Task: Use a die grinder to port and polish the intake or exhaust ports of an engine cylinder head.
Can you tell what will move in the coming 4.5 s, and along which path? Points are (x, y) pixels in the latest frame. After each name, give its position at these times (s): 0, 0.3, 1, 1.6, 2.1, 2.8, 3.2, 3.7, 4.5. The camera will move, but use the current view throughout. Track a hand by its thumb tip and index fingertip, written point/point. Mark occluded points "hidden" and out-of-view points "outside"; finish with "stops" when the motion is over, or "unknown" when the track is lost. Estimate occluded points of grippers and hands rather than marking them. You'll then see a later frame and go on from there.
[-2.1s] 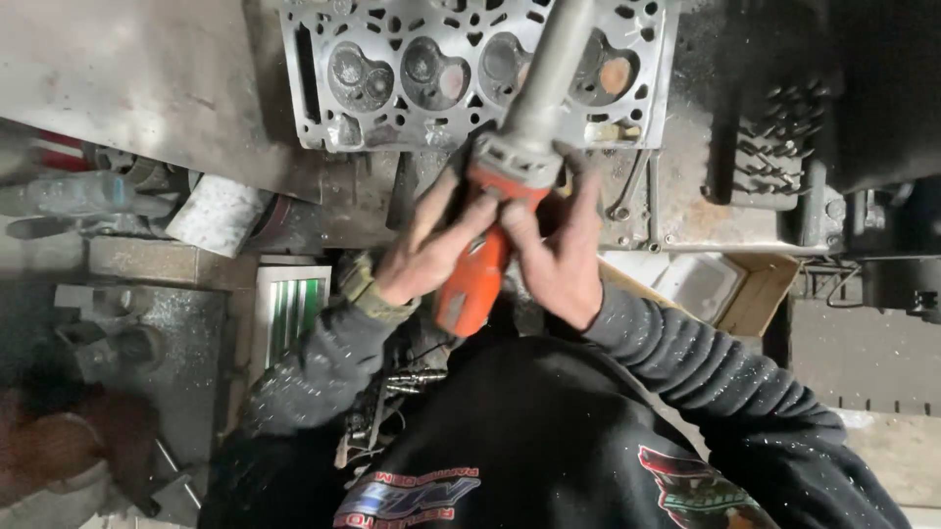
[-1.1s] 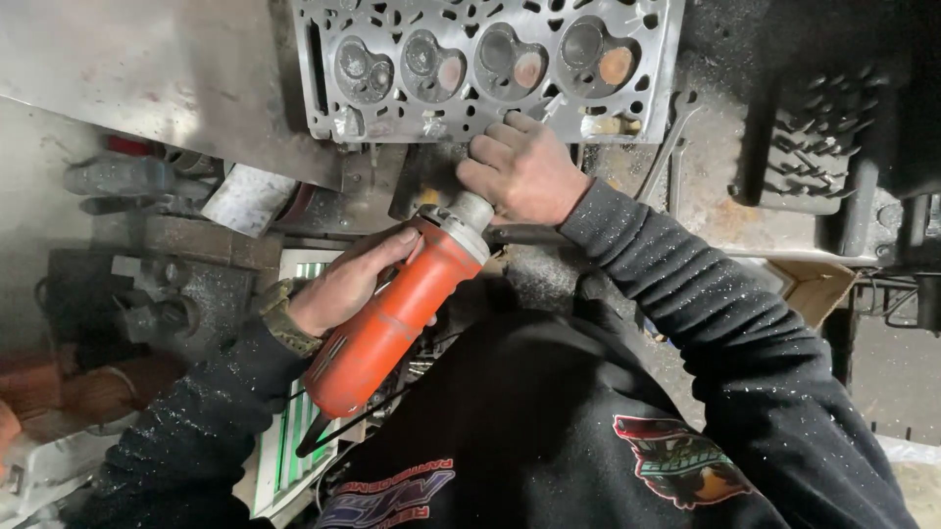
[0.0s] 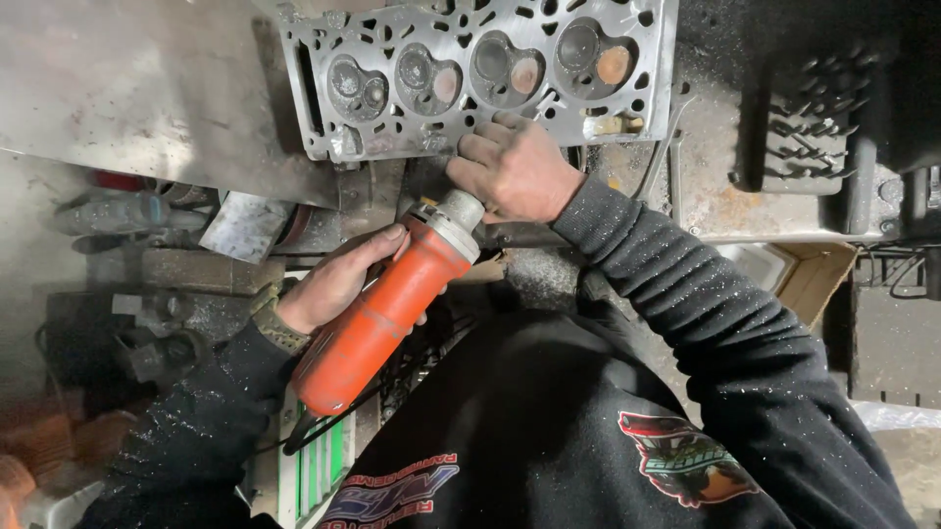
orange die grinder: (435, 250) (435, 249) (433, 250) (430, 247) (427, 243) (428, 243) (424, 240) (421, 243) (367, 278)
left hand: (393, 233)/(395, 268) (393, 232)/(395, 268) (395, 230)/(404, 262) (398, 242)/(420, 259) (394, 233)/(410, 261) (405, 245)/(411, 253) (409, 237)/(415, 248) (401, 236)/(407, 251) (343, 275)/(367, 283)
right hand: (454, 199)/(470, 171) (461, 201)/(469, 170) (457, 184)/(473, 172) (447, 169)/(476, 178) (445, 166)/(469, 175) (454, 159)/(477, 176) (446, 155)/(468, 173) (447, 160)/(470, 174) (367, 233)/(390, 204)

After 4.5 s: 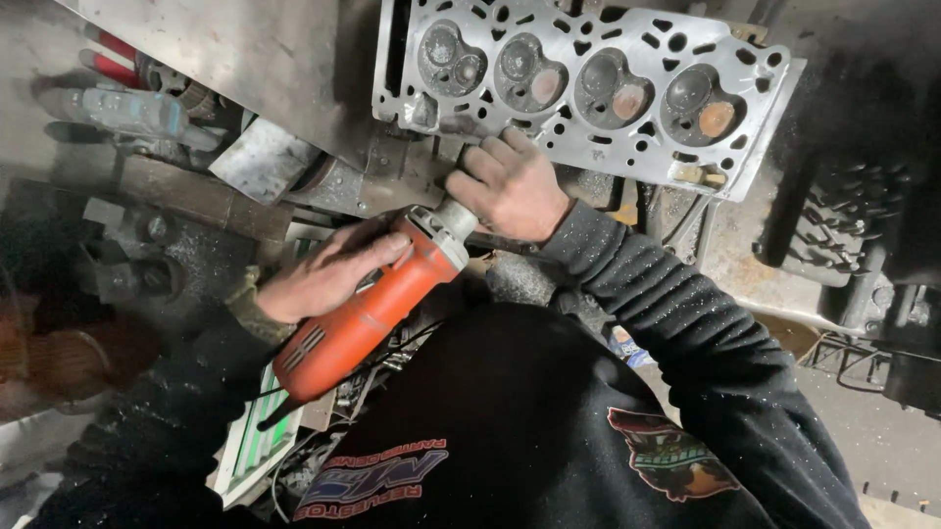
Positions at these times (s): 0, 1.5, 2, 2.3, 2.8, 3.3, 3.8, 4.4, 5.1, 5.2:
orange die grinder: (423, 253) (413, 238) (438, 263) (461, 288) (474, 292) (457, 247) (695, 244) (768, 314) (795, 295) (794, 296)
left hand: (404, 243)/(414, 256) (368, 227)/(392, 229) (403, 254)/(426, 248) (450, 277)/(447, 264) (455, 287)/(471, 288) (452, 262)/(436, 226) (678, 260)/(645, 194) (751, 217)/(749, 212) (756, 206)/(764, 205) (759, 203)/(766, 207)
right hand: (445, 209)/(467, 185) (432, 194)/(461, 171) (437, 216)/(461, 194) (451, 236)/(464, 216) (449, 245)/(462, 220) (491, 297)/(489, 220) (701, 268)/(736, 187) (785, 336)/(787, 244) (799, 306)/(793, 233) (789, 302)/(797, 237)

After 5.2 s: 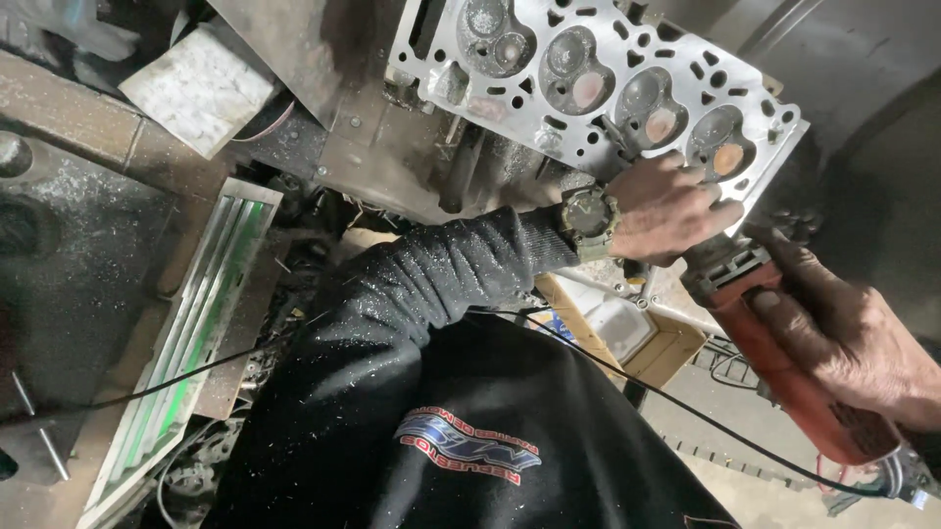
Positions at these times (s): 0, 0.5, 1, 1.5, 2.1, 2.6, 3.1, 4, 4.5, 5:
orange die grinder: (744, 292) (721, 306) (693, 325) (676, 330) (692, 319) (696, 311) (686, 351) (636, 277) (622, 284) (614, 306)
left hand: (713, 207)/(722, 211) (710, 224)/(715, 222) (704, 238)/(680, 242) (688, 250)/(671, 245) (703, 240)/(677, 237) (709, 238)/(707, 241) (695, 281)/(700, 263) (646, 199)/(630, 197) (633, 208)/(618, 204) (634, 219)/(629, 219)
right hand: (767, 299)/(764, 242) (749, 323)/(745, 252) (719, 341)/(722, 277) (694, 352)/(709, 286) (716, 336)/(726, 278) (726, 322)/(740, 268) (705, 370)/(722, 300) (649, 293)/(672, 238) (641, 298)/(653, 234) (630, 321)/(651, 251)

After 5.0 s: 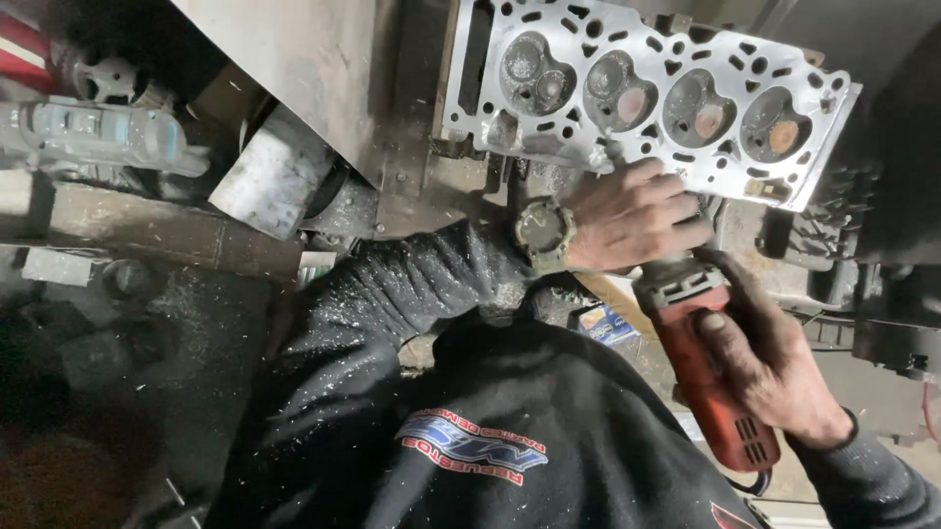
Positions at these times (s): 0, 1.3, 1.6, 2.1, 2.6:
orange die grinder: (690, 309) (550, 311) (516, 267) (520, 250) (513, 241)
left hand: (689, 215)/(685, 217) (494, 303)/(505, 328) (492, 253)/(498, 268) (499, 225)/(501, 251) (473, 222)/(475, 244)
right hand: (712, 323)/(717, 246) (593, 226)/(569, 216) (536, 186)/(545, 185) (553, 172)/(553, 170) (567, 155)/(563, 164)

